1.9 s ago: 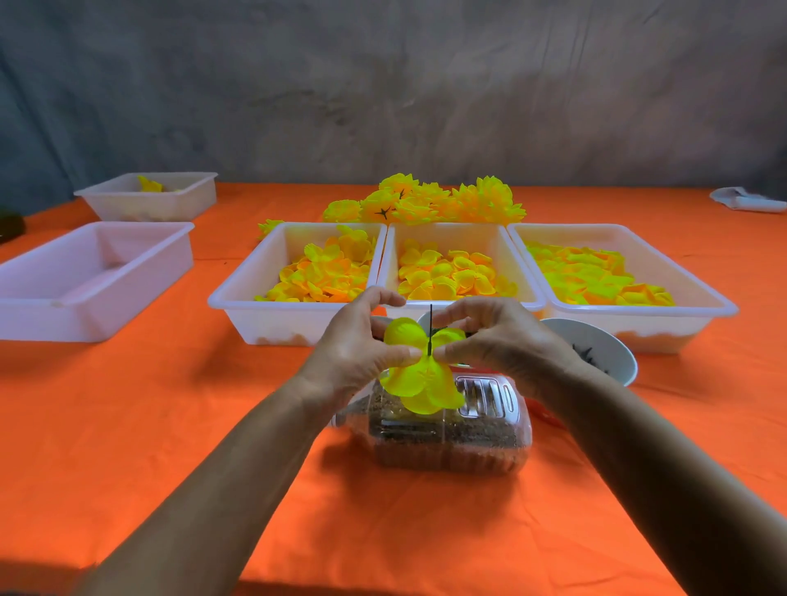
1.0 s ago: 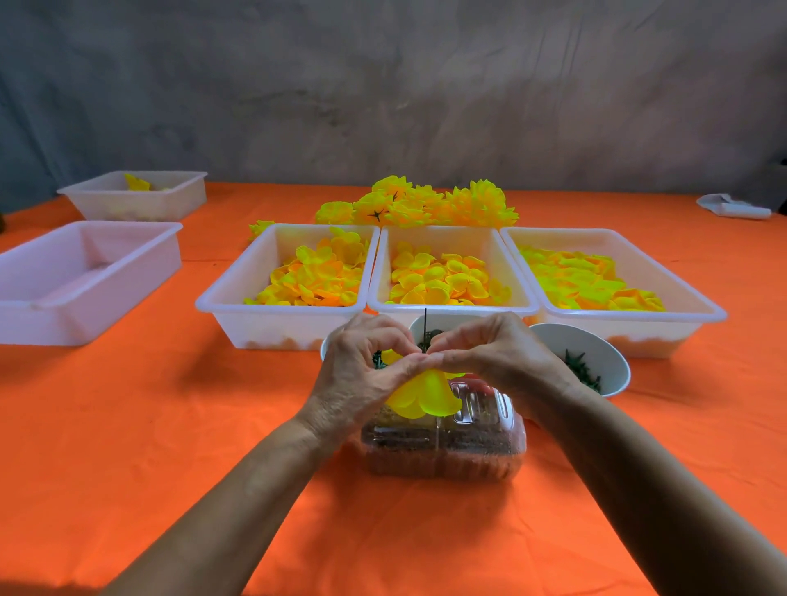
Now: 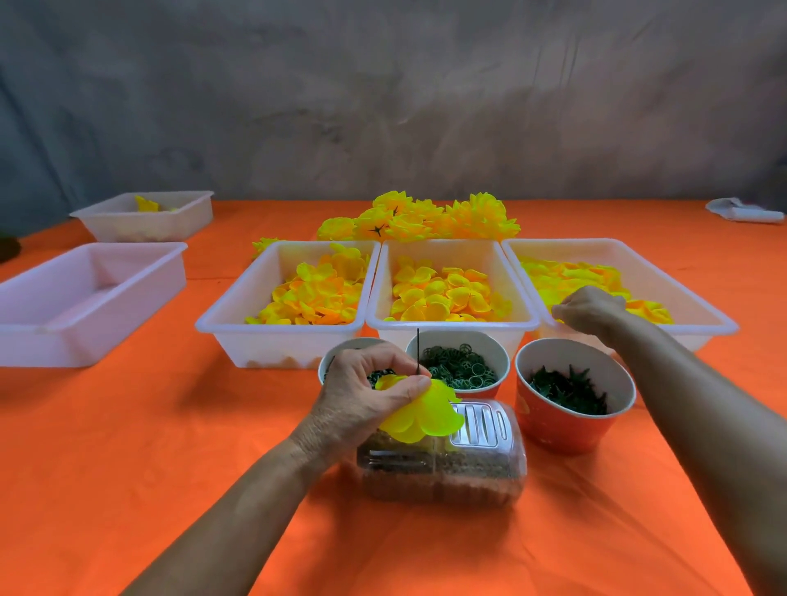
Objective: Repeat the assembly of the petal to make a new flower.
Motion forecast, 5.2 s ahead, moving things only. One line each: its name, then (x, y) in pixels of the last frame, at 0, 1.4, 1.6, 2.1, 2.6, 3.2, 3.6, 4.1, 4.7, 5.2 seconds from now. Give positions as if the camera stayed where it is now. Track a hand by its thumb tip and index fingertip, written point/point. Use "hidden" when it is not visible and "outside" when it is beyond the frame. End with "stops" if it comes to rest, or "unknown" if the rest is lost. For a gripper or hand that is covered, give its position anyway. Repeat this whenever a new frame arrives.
yellow fabric petal layer: hidden (465, 279) (451, 286) (463, 313) (461, 346) (503, 304) (500, 305) (475, 316) (443, 333) (418, 331)
right hand: (558, 311)/(565, 324) (469, 302)/(459, 292) (447, 307)/(445, 299) (467, 305)/(467, 293) (494, 318)/(482, 306) (491, 307)/(503, 308) (485, 330)/(479, 321) (468, 322)/(465, 316) (433, 321)/(430, 319) (414, 330)/(402, 337)

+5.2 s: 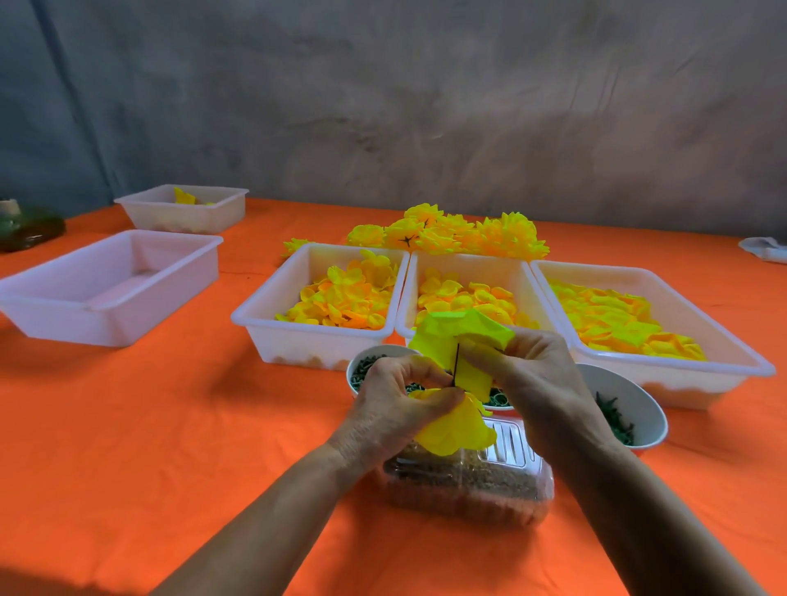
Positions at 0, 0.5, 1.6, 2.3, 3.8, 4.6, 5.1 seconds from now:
yellow fabric petal layer: (460, 343) (464, 356) (451, 365) (448, 359) (443, 359) (449, 382) (453, 387)
left hand: (467, 393)/(461, 382) (468, 393)/(464, 381) (464, 395)/(470, 374) (463, 392)/(468, 372) (441, 346)/(412, 295) (432, 369)/(427, 360) (407, 372)/(416, 373)
right hand: (455, 342)/(445, 347) (450, 350)/(448, 350) (475, 364)/(466, 349) (483, 346)/(467, 352) (460, 367)/(457, 360) (494, 341)/(489, 349) (470, 392)/(470, 362)

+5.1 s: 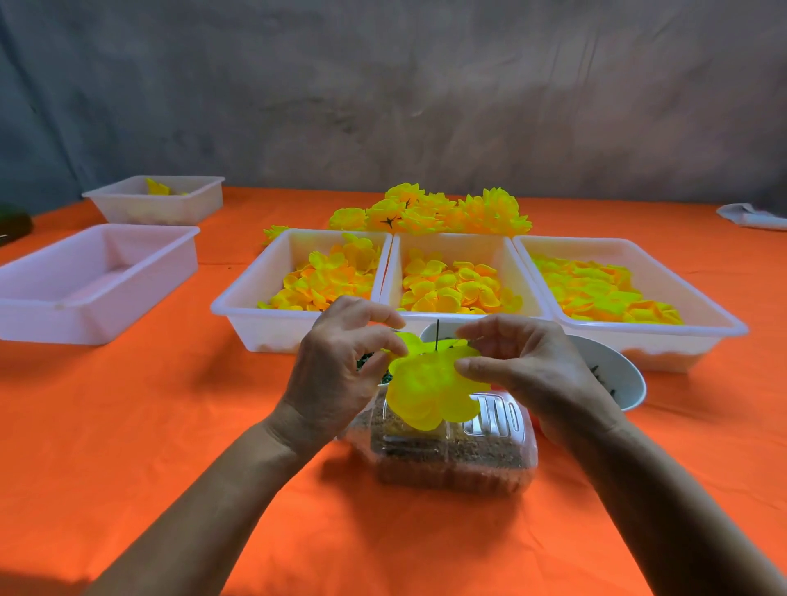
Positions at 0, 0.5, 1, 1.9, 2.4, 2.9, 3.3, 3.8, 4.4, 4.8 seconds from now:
yellow fabric petal layer: (434, 364) (435, 357) (424, 284) (438, 241) (426, 265) (442, 280) (435, 308) (434, 324) (434, 333) (436, 344)
left hand: (388, 351)/(397, 352) (406, 339)/(402, 339) (419, 280)/(425, 270) (402, 220)/(421, 226) (391, 227)/(418, 242) (444, 298)/(445, 284) (434, 307)/(441, 306) (438, 324)/(438, 319) (431, 327)/(443, 329) (433, 338)/(433, 335)
right hand: (451, 368)/(450, 337) (450, 352)/(451, 330) (458, 288)/(439, 283) (464, 241)/(443, 222) (466, 252)/(442, 234) (450, 281)/(438, 257) (441, 319)/(430, 289) (440, 335)/(429, 307) (442, 338)/(427, 309) (446, 348)/(432, 313)

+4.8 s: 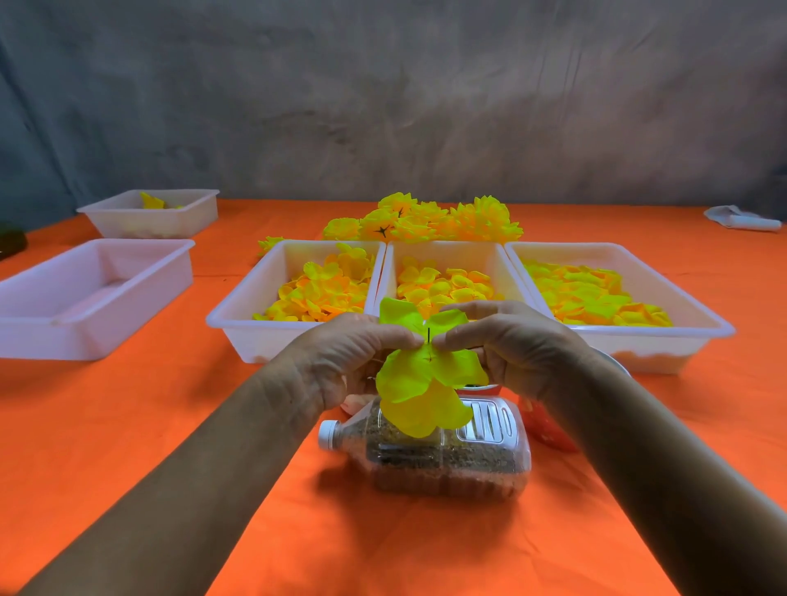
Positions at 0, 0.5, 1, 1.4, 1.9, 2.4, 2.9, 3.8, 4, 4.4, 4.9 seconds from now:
partly assembled yellow fabric flower: (424, 409) (424, 409) (424, 409) (424, 409) (424, 409) (423, 403) (428, 400) (439, 392) (437, 392) (437, 387) (435, 383)
yellow fabric petal layer: (428, 351) (431, 360) (430, 371) (428, 378) (429, 385) (430, 389) (432, 396) stops
left hand: (425, 345)/(425, 343) (416, 343)/(402, 343) (417, 357)/(403, 351) (414, 366)/(408, 370) (416, 382)/(404, 376) (436, 369)/(434, 365) (443, 379)/(429, 381) (439, 372)/(426, 377) stops
right hand: (437, 355)/(423, 321) (431, 356)/(431, 321) (428, 362)/(424, 328) (430, 370)/(423, 334) (429, 380)/(417, 353) (428, 377)/(426, 350) (496, 313)/(495, 300) (590, 311)/(585, 311) (590, 304)/(581, 295) (580, 302)/(589, 295) (567, 301)/(580, 303)

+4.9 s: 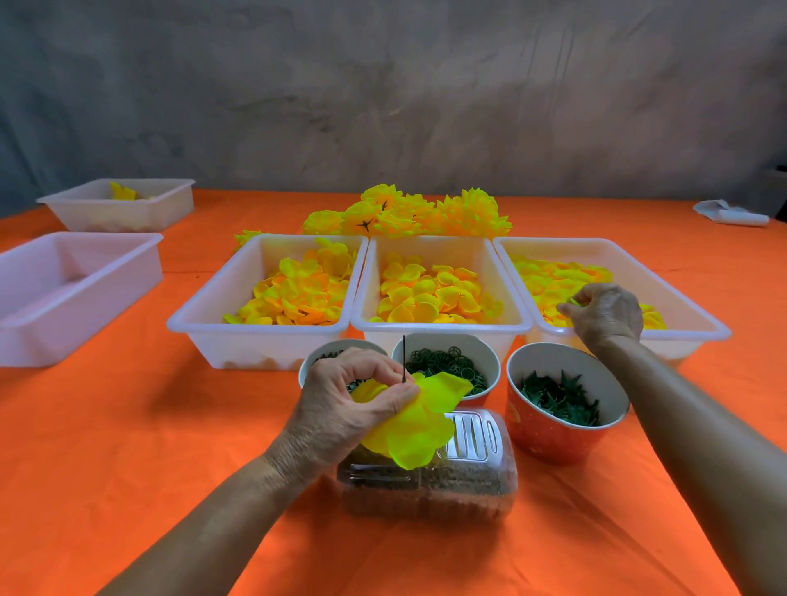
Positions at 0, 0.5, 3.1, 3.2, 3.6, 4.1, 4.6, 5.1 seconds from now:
yellow fabric petal layer: hidden hidden hidden (527, 265) (556, 251) (475, 295) (425, 304) (420, 353)
right hand: (558, 302)/(572, 304) (542, 290)/(579, 324) (510, 281)/(515, 282) (513, 283)/(521, 271) (560, 243)/(567, 244) (475, 290)/(475, 276) (426, 302)/(435, 295) (423, 361)/(418, 360)

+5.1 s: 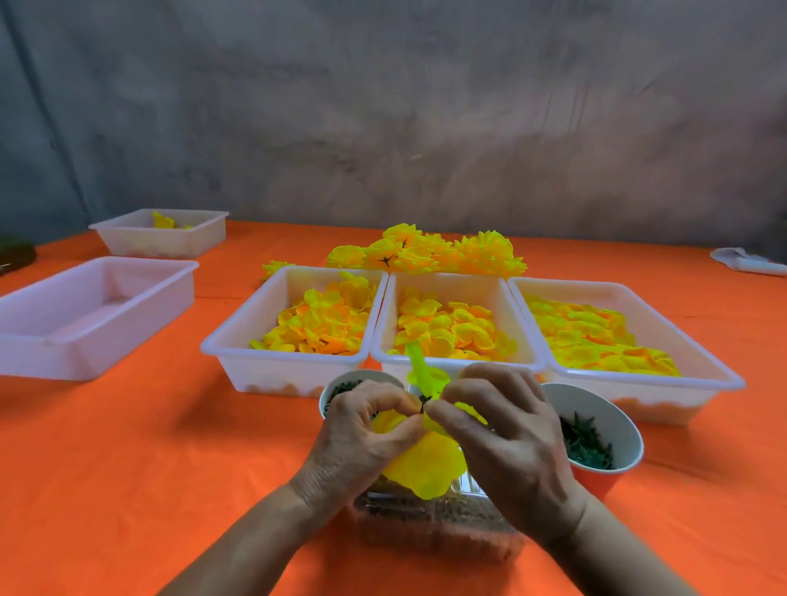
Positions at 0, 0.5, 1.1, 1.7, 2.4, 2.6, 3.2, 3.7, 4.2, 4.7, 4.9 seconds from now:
yellow fabric petal layer: (439, 387) (479, 351) (478, 350) (436, 355) (434, 376) (427, 363) (421, 363) (420, 384) (415, 391) (423, 409) (422, 405)
left hand: (429, 419)/(422, 420) (434, 420)/(424, 423) (438, 421)/(424, 421) (435, 418)/(426, 422) (433, 418)/(422, 420) (436, 417)/(425, 419) (438, 418)/(426, 421) (434, 418)/(424, 418) (434, 417)/(424, 417) (438, 421)/(432, 403) (431, 421)/(430, 388)
right hand: (442, 394)/(436, 394) (497, 363)/(485, 364) (501, 370)/(493, 380) (434, 351)/(449, 345) (433, 381)/(432, 364) (426, 371)/(425, 357) (426, 378)/(415, 358) (420, 391)/(416, 375) (435, 382)/(423, 378) (445, 400)/(425, 392) (444, 405)/(423, 393)

